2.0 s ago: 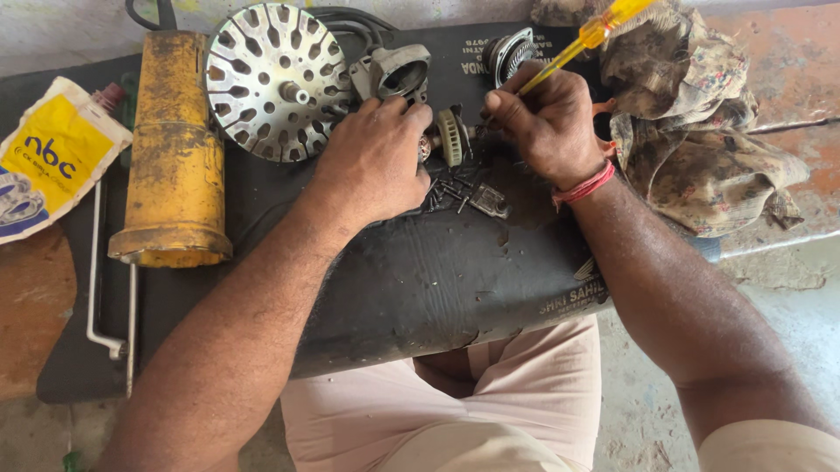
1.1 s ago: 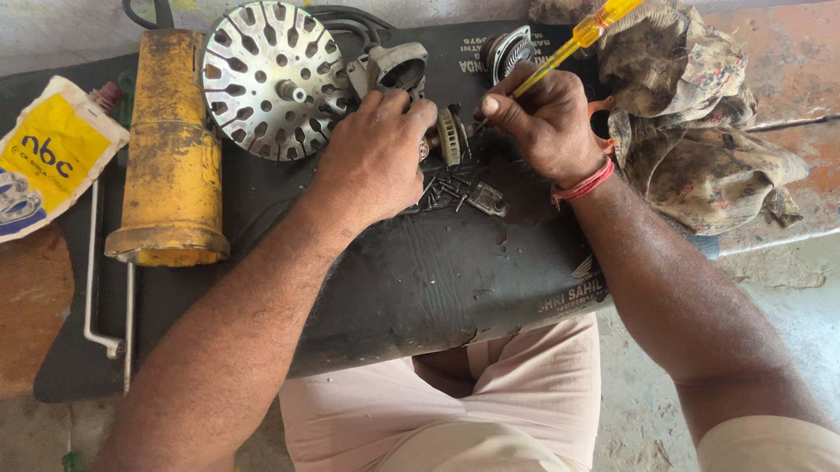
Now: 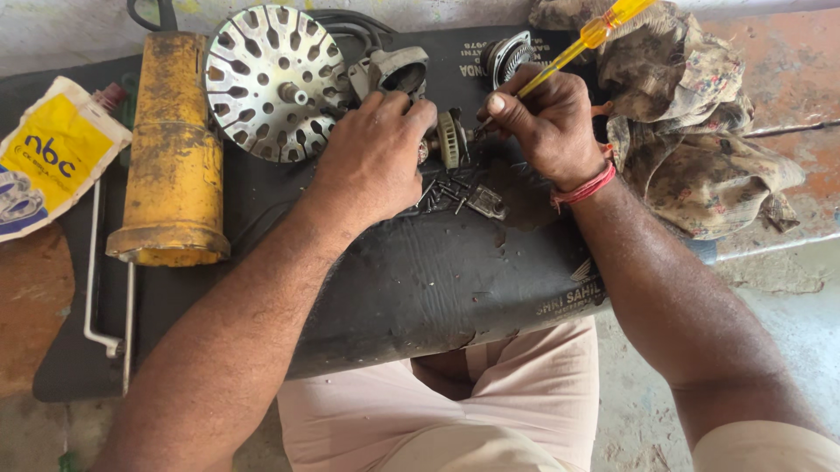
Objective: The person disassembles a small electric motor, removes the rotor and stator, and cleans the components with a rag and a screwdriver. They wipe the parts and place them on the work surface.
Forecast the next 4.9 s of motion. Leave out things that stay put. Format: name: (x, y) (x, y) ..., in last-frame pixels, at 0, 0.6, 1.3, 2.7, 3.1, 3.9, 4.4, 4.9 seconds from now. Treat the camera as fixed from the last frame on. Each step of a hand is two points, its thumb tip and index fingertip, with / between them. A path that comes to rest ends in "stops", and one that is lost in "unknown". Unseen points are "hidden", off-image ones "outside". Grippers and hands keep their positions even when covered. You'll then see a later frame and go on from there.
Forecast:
yellow-handled screwdriver: (587, 39) (581, 45) (581, 44) (582, 45) (560, 60) (638, 104) (585, 89) (626, 71)
left hand: (408, 163)/(423, 112) (405, 164)/(423, 109) (406, 169)/(422, 110) (407, 166)/(423, 114) (416, 155)/(422, 111) (422, 178)/(411, 121) (423, 174)/(413, 124) (415, 177)/(412, 126)
right hand: (490, 100)/(492, 109) (483, 108)/(489, 113) (487, 101)/(493, 107) (487, 103)/(489, 108) (483, 100)/(490, 105) (559, 61)/(564, 60) (582, 63)/(587, 59) (578, 59)/(580, 51)

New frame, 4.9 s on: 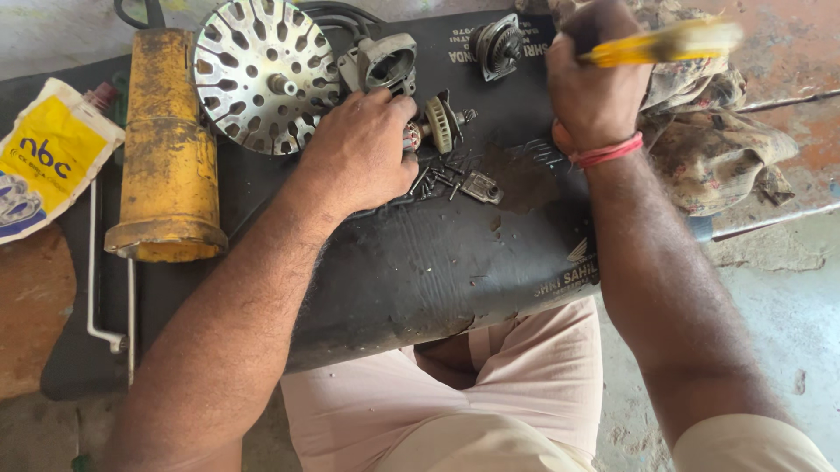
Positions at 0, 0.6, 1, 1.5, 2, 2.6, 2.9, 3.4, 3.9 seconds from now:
yellow-handled screwdriver: (617, 52) (616, 66) (610, 50) (600, 68) (603, 62) (599, 66) (589, 51) (601, 42) (593, 38)
left hand: (409, 166)/(404, 116) (405, 164)/(404, 115) (405, 163)/(402, 120) (404, 155)/(403, 121) (403, 155)/(412, 101) (406, 151)/(413, 98) (401, 149)/(410, 101) (410, 169)/(409, 104) (401, 151)/(412, 101)
right hand: (568, 42)/(570, 34) (504, 97)/(514, 80) (507, 84)/(515, 81) (500, 102)/(501, 88) (505, 104)/(506, 94) (500, 105)/(503, 93) (501, 103)/(498, 95) (507, 83)/(507, 82) (500, 84)/(506, 89)

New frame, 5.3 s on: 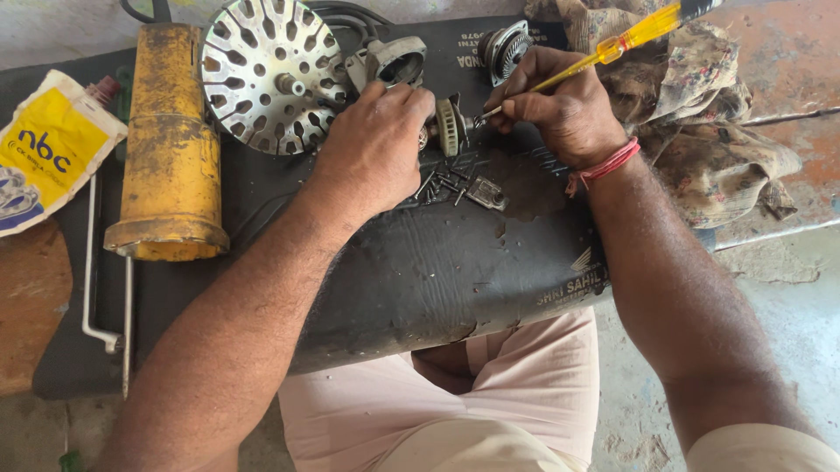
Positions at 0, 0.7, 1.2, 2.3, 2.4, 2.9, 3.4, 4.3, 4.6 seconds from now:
yellow-handled screwdriver: (604, 52) (608, 49) (599, 49) (602, 50) (601, 50) (600, 53) (589, 47) (682, 90) (759, 87)
dirty beige rag: (688, 114) (688, 114) (688, 114) (688, 114) (688, 114) (688, 114) (688, 114) (688, 114) (671, 118)
right hand: (512, 106)/(513, 95) (511, 100)/(517, 91) (509, 103)/(512, 94) (508, 101)/(514, 94) (510, 103)/(516, 93) (508, 108)/(512, 95) (507, 109)/(512, 92) (580, 46)/(587, 48) (674, 49)/(686, 39)

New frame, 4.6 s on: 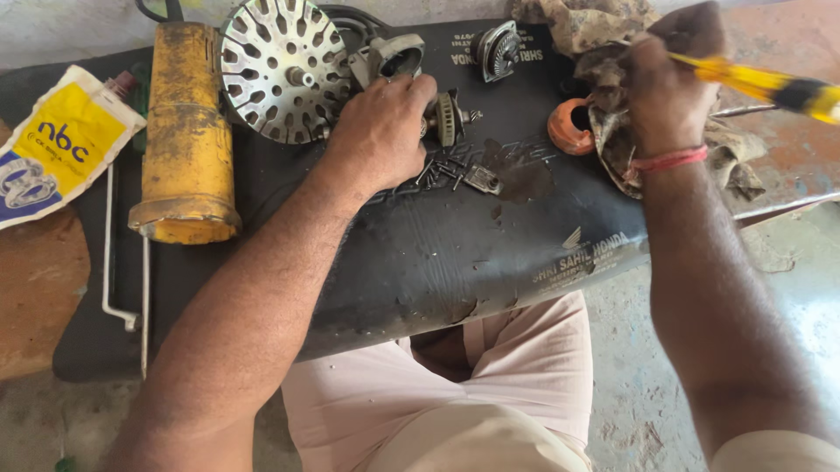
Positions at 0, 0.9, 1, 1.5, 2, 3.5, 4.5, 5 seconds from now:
yellow-handled screwdriver: (719, 72) (641, 215) (638, 226) (736, 249) (676, 251) (661, 300) (510, 15) (544, 4)
right hand: (645, 42)/(655, 33) (599, 173)/(613, 164) (603, 184)/(617, 175) (667, 198)/(666, 201) (645, 197)/(650, 196) (647, 253)/(655, 255) (482, 49)/(487, 45) (500, 39)/(499, 42)

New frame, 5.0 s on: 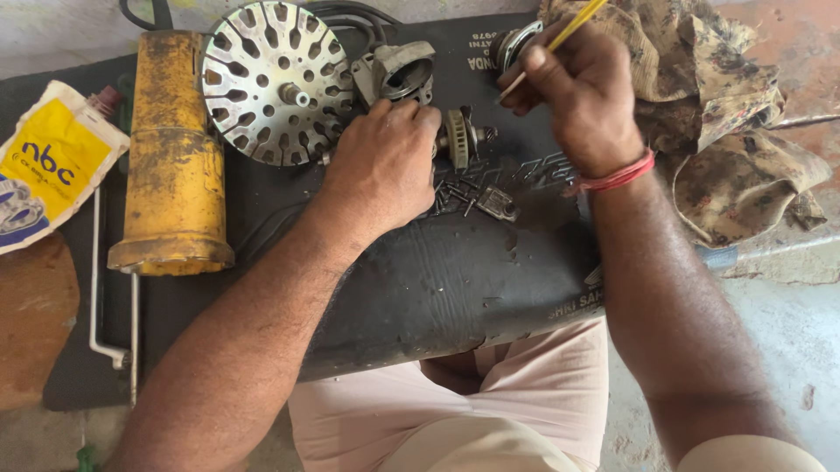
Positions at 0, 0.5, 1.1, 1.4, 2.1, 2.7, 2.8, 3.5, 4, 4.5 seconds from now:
yellow-handled screwdriver: (584, 13) (564, 24) (566, 24) (563, 24) (571, 21) (568, 22) (569, 21) (575, 22) stops
left hand: (412, 164)/(423, 121) (428, 167)/(428, 115) (429, 169)/(429, 109) (430, 171)/(428, 116) (425, 164)/(430, 117) (425, 163)/(430, 118) (423, 165)/(431, 114) (422, 163)/(429, 118) (422, 165)/(431, 112) (426, 176)/(429, 114)
right hand: (528, 53)/(527, 55) (502, 86)/(513, 78) (502, 88)/(515, 83) (500, 92)/(509, 86) (509, 81)/(517, 82) (504, 89)/(516, 84) (503, 94)/(516, 90) (508, 83)/(515, 81) (508, 87)/(517, 81) (515, 76)/(524, 72)

